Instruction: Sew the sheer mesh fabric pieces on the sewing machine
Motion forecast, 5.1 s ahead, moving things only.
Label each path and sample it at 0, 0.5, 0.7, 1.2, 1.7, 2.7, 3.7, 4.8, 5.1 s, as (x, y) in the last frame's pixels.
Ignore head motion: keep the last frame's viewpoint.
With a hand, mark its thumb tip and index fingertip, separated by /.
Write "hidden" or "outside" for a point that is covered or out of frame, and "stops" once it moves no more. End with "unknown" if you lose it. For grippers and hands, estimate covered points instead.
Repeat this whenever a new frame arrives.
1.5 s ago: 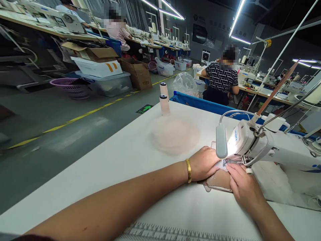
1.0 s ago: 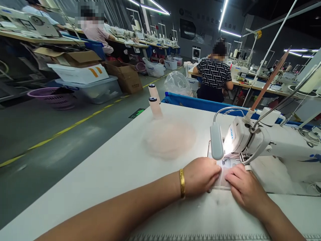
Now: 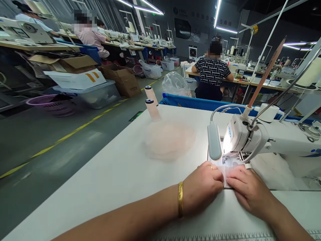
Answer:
sheer pale pink mesh piece: (225, 173) (225, 168) (225, 164) (224, 162) (208, 169) (211, 195) (219, 185) (222, 184) (223, 182)
left hand: (219, 185)/(218, 192) (220, 179)/(219, 185) (219, 175)/(218, 180) (219, 165)/(221, 163) (213, 192)/(209, 189) (210, 178)/(208, 174) (222, 175)/(221, 181) (219, 170)/(220, 174) (221, 173)/(221, 177)
right hand: (236, 184)/(226, 184) (235, 179)/(227, 181) (237, 177)/(226, 175) (237, 171)/(226, 160) (224, 189)/(210, 183) (222, 193)/(215, 198) (226, 173)/(225, 176) (228, 170)/(228, 174) (230, 172)/(225, 175)

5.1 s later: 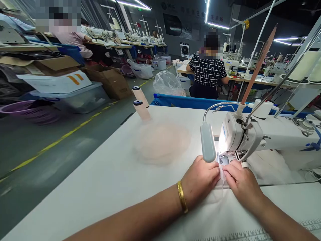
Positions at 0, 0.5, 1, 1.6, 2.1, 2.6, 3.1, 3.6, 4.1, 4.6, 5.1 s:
sheer pale pink mesh piece: (221, 182) (219, 177) (221, 174) (220, 168) (222, 175) (221, 174) (221, 169) (220, 167) (221, 173) (224, 168) (223, 169)
left hand: (218, 172)/(219, 177) (216, 169)/(218, 173) (214, 189)/(214, 186) (218, 167)/(217, 174) (215, 180)/(217, 187) (214, 176)/(218, 181) (214, 169)/(215, 175) (219, 169)/(218, 168) (210, 166)/(210, 169) (217, 180)/(218, 181) (216, 182)/(219, 182)
right hand: (228, 171)/(223, 174) (229, 167)/(222, 166) (230, 177)/(223, 182) (230, 167)/(224, 167) (234, 180)/(226, 186) (234, 175)/(223, 177) (234, 171)/(222, 171) (234, 168)/(223, 162) (237, 173)/(227, 174) (234, 178)/(223, 179) (235, 177)/(223, 179)

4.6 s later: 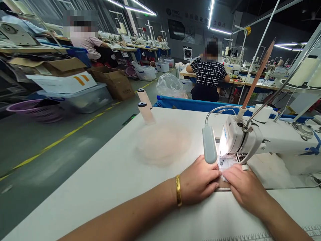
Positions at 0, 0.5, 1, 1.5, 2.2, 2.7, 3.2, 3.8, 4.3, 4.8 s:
sheer pale pink mesh piece: (224, 171) (223, 171) (222, 170) (223, 165) (215, 165) (188, 182) (145, 181) (161, 143) (163, 140) hidden
left hand: (217, 183)/(218, 183) (216, 184)/(219, 184) (217, 182)/(219, 182) (217, 174)/(219, 174) (225, 144)/(219, 147) (188, 172)/(190, 159) (138, 181)/(154, 159) (156, 122)/(157, 118) unknown
right hand: (234, 181)/(223, 181) (235, 180)/(223, 182) (236, 178)/(223, 178) (236, 177)/(222, 176) (233, 172)/(221, 162) (216, 185)/(203, 172) (155, 189)/(171, 178) (176, 127)/(178, 121) (233, 186)/(226, 184) (271, 172)/(263, 170)

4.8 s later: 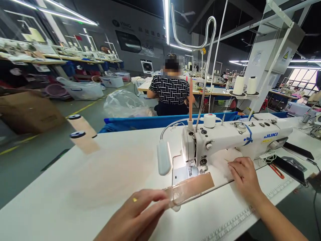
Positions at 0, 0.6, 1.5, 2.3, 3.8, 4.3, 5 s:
sheer pale pink mesh piece: (227, 167) (196, 212) outside (192, 210) (194, 210) (196, 207) (197, 207)
right hand: (232, 167)/(227, 168) (209, 194)/(205, 189) outside/(190, 219) (189, 190)/(191, 189) (194, 187)/(196, 191) (196, 181)/(194, 183) (198, 182)/(196, 184)

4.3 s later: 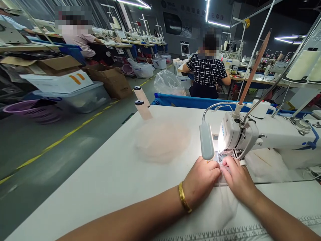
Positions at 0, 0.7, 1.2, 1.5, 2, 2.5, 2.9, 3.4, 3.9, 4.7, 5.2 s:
sheer pale pink mesh piece: (223, 191) (224, 191) (223, 191) (222, 189) (222, 184) (222, 178) (225, 163) (224, 166) (223, 177) (222, 165) (223, 170)
left hand: (217, 171)/(218, 177) (219, 172)/(219, 177) (219, 172)/(217, 180) (218, 171)/(218, 173) (218, 170)/(219, 170) (210, 187)/(213, 187) (213, 170)/(216, 171) (221, 173)/(214, 179) (217, 182)/(215, 191) (218, 164)/(221, 168) (215, 176)/(215, 183)
right hand: (224, 166)/(222, 168) (226, 168)/(224, 169) (228, 169)/(222, 173) (229, 169)/(220, 167) (230, 166)/(221, 160) (228, 189)/(226, 185) (234, 163)/(230, 164) (234, 165)/(229, 170) (228, 184)/(227, 188) (229, 166)/(223, 165) (231, 180)/(222, 183)

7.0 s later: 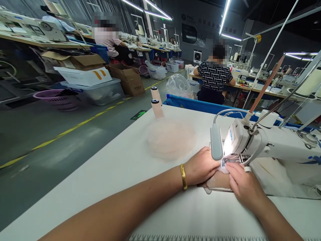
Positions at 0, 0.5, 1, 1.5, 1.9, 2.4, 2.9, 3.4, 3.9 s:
sheer pale pink mesh piece: (224, 168) (224, 178) (225, 178) (226, 176) (224, 175) (225, 167) (222, 165) (211, 170) (209, 191)
left hand: (218, 167)/(216, 169) (218, 184)/(213, 182) (219, 187)/(216, 190) (219, 174)/(217, 179) (216, 187)/(215, 194) (217, 175)/(216, 181) (218, 169)/(219, 164) (208, 164)/(209, 166) (215, 178)/(212, 174)
right hand: (235, 175)/(224, 166) (232, 184)/(223, 182) (237, 182)/(230, 186) (239, 177)/(228, 173) (233, 187)/(225, 192) (238, 178)/(225, 173) (237, 175)/(226, 163) (214, 184)/(206, 179) (227, 185)/(219, 190)

